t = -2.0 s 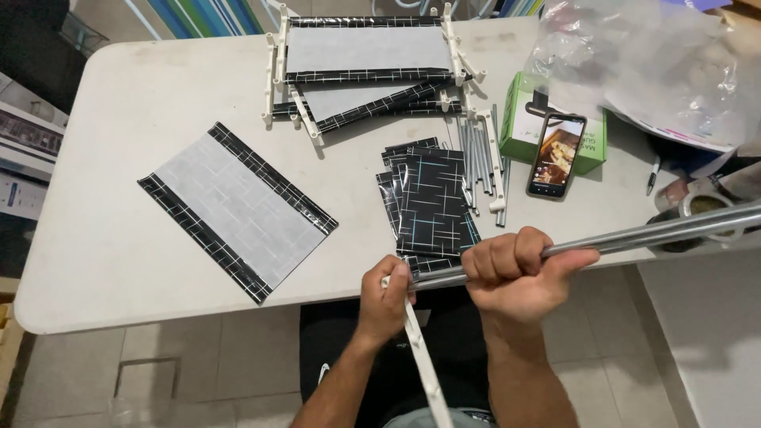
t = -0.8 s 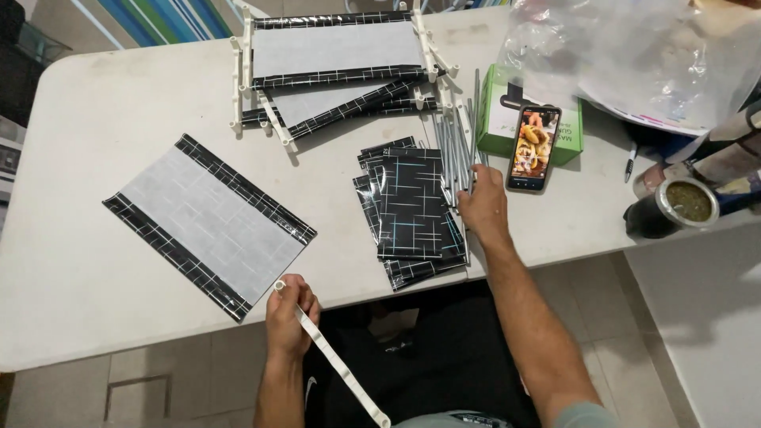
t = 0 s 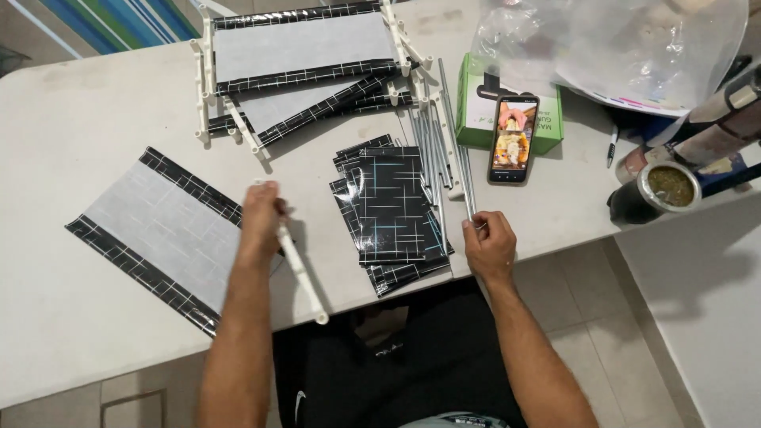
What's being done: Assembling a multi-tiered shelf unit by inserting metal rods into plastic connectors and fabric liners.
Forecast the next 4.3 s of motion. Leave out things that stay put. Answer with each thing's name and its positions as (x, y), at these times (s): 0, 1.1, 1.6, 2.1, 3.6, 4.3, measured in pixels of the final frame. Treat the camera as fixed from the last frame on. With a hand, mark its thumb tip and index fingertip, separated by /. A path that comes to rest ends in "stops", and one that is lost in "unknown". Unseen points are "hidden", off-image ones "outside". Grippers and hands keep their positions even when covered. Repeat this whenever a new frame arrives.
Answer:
white plastic connector bar: (291, 253) (422, 158) stops
folded black patterned liner: (391, 204) (391, 204) (393, 203) (393, 197) (364, 207) (367, 210)
left hand: (271, 181)/(274, 186) (371, 238)/(334, 212) (390, 218)/(356, 176) (389, 201)/(357, 170) (353, 204)/(327, 170) (355, 177)/(332, 149)
right hand: (468, 221)/(475, 219) (466, 226)/(471, 223) (466, 225)/(470, 223) (465, 225)/(470, 222) (507, 164)/(544, 139) (503, 197)/(510, 197)

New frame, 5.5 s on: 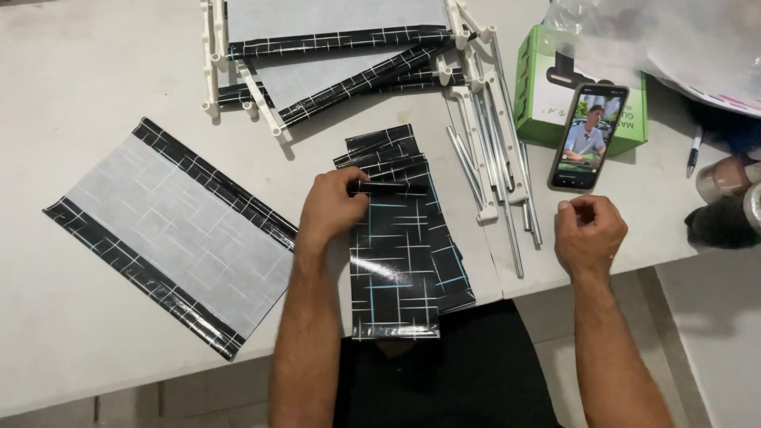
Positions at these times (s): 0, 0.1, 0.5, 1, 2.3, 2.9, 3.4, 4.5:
folded black patterned liner: (394, 259) (387, 255) (424, 238) (419, 244) stops
black and grey fabric shelf liner: (335, 17) (335, 17) (335, 17) (335, 17) (422, 362) outside outside outside
white plastic connector bar: (455, 20) (455, 20) (455, 20) (455, 20) (759, 310) outside outside outside
white plastic connector bar: (219, 29) (219, 29) (219, 29) (219, 29) hidden hidden outside outside
left hand: (361, 203)/(372, 187) (359, 199)/(362, 185) (392, 189)/(366, 142) (386, 142)/(361, 116) outside outside outside (427, 404)/(417, 380)
right hand: (566, 203)/(572, 205) (567, 204)/(571, 205) (565, 203)/(569, 204) (565, 200)/(570, 201) (634, 335)/(629, 292) outside outside (571, 196)/(588, 169)

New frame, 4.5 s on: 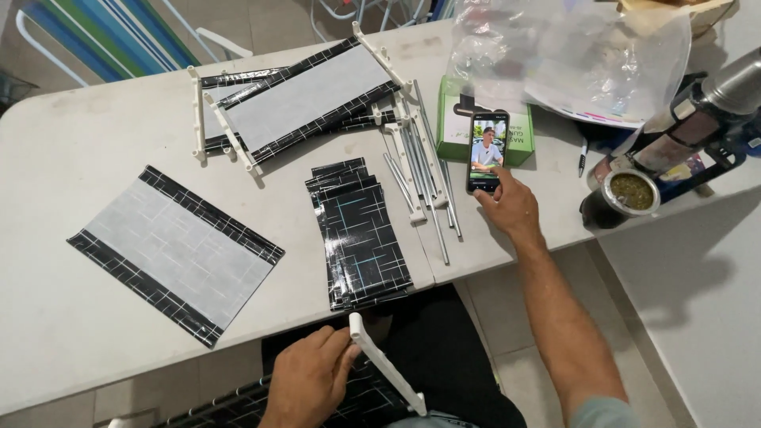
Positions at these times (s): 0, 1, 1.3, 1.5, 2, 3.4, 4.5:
black and grey fabric shelf liner: (268, 404) outside hidden hidden hidden (363, 427) (343, 424)
white plastic connector bar: (388, 365) outside (420, 406) (420, 400) (432, 399) (401, 389) (415, 358)
left hand: (359, 347)/(354, 335) (400, 360)/(408, 362) (398, 410)/(378, 384) (404, 377)/(379, 378) (406, 381)/(384, 380) (366, 407)/(393, 393) (408, 360)/(398, 361)
right hand: (479, 193)/(491, 172) outside/(367, 421) (404, 381)/(382, 369) (390, 410)/(394, 373) (386, 421)/(411, 379) (394, 398)/(376, 345) (389, 376)/(416, 339)

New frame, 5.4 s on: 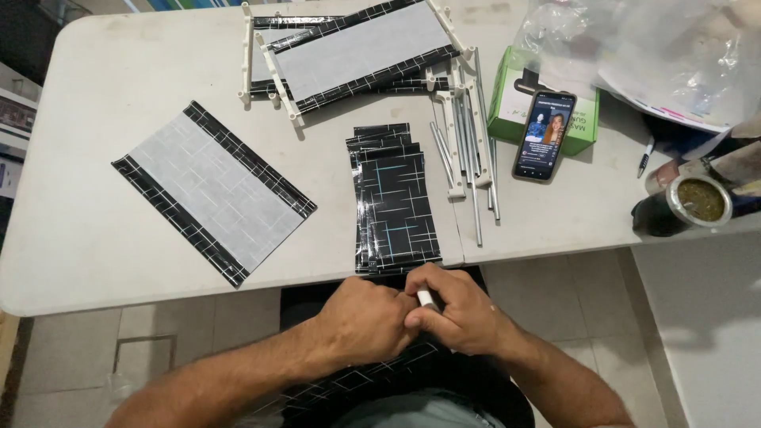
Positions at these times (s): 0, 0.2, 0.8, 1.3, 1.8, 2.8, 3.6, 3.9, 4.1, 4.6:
black and grey fabric shelf liner: (345, 383) (346, 387) (324, 391) (327, 390) (321, 367) (333, 338) (211, 190) (212, 195) (227, 184) (227, 184)
white plastic connector bar: (435, 315) (448, 338) (477, 284) (485, 148) (474, 138) stops
white plastic connector bar: hidden hidden (129, 403) (138, 403) (185, 389) (229, 376) (146, 411) outside (191, 306) (310, 190)
long metal rod: hidden hidden (438, 367) (442, 365) (449, 326) hidden hidden (264, 295) (371, 210) (575, 125)
long metal rod: hidden hidden (417, 341) (419, 340) (406, 299) (333, 304) (158, 263) (78, 244) (199, 124) (330, 47)
left hand: (421, 316)/(398, 318) (420, 342)/(409, 331) (418, 349)/(388, 350) (419, 347)/(390, 350) (411, 309)/(383, 311) (223, 374)/(236, 368) unknown
right hand: (406, 316)/(410, 295) (403, 346)/(427, 317) (479, 224)/(482, 244) (500, 198)/(499, 191) (448, 309)/(430, 257) (430, 310)/(430, 315) (334, 195)/(334, 187) (318, 222)/(330, 208) (412, 236)/(388, 218) (479, 193)/(442, 204)

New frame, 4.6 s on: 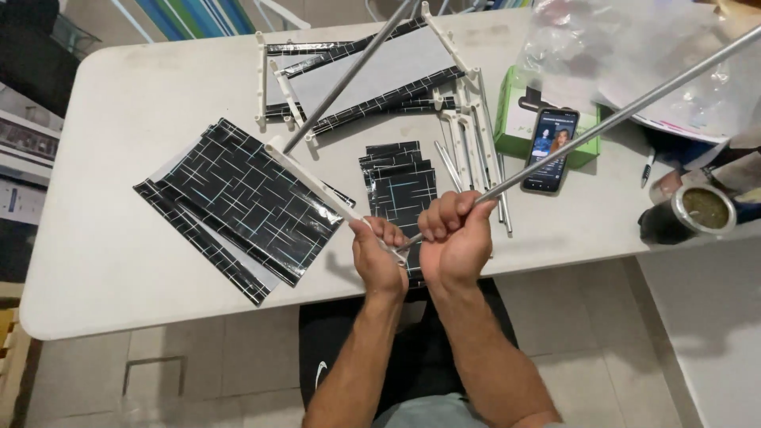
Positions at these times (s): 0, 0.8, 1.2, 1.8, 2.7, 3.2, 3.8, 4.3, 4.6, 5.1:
white plastic connector bar: (335, 202) (316, 182) (326, 179) (303, 180) (237, 239) (264, 258) (303, 260) (384, 292) (380, 317) (414, 302)
long metal rod: (589, 134) (557, 113) (534, 109) (531, 114) (461, 111) (492, 156) (492, 153) hidden hidden hidden
long metal rod: (354, 69) (303, 57) (311, 52) (330, 62) (289, 87) (385, 105) (440, 141) (543, 192) (525, 200) (596, 198)
left hand: (347, 221)/(380, 232) (339, 204)/(377, 216) (335, 197)/(369, 212) (342, 198)/(375, 209) (257, 270)/(292, 284) (283, 290)/(313, 305) (317, 290)/(340, 309) (373, 307)/(375, 273) (345, 277)/(334, 243) (374, 259)/(391, 256)
right hand: (499, 200)/(465, 212) (502, 165)/(466, 187) (497, 147)/(467, 181) (497, 147)/(463, 162) (480, 196)/(476, 191) (490, 215)/(498, 199) (452, 215)/(451, 193) (489, 211)/(470, 214) (463, 225)/(443, 230) (549, 219)/(502, 245)

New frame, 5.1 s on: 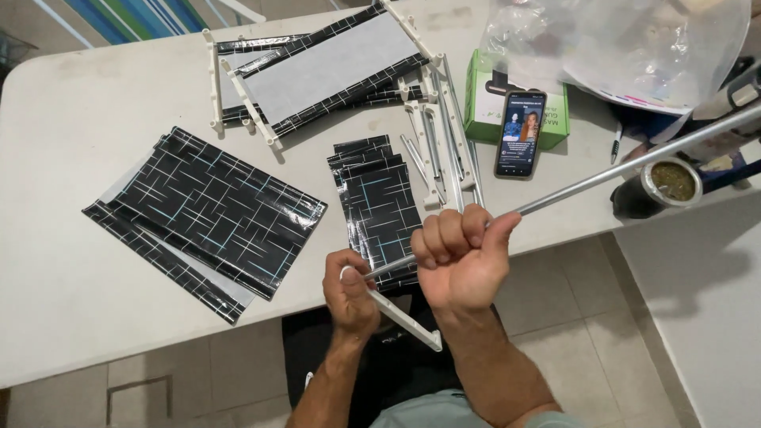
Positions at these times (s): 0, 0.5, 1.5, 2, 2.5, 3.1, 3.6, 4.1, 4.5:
white plastic connector bar: (391, 309) (386, 357) (358, 355) (377, 291) (349, 353) (358, 324) (368, 245) (457, 157) (452, 159)
long metal rod: (565, 193) (572, 236) (585, 301) (578, 245) (647, 256) (467, 137) stops
left hand: (346, 269)/(365, 263) (360, 249)/(382, 260) (379, 252)/(392, 266) (353, 263)/(364, 256) (322, 266)/(345, 271) (370, 325)/(372, 298) (379, 242)/(360, 217) (393, 259)/(376, 227) (369, 230)/(353, 207)
right hand: (520, 216)/(475, 246) (535, 250)/(487, 270) (542, 316)/(504, 309) (556, 229)/(506, 267) (668, 253)/(612, 269) (470, 183)/(466, 155) (438, 220)/(439, 207) (454, 194)/(466, 167) (505, 207)/(513, 202)

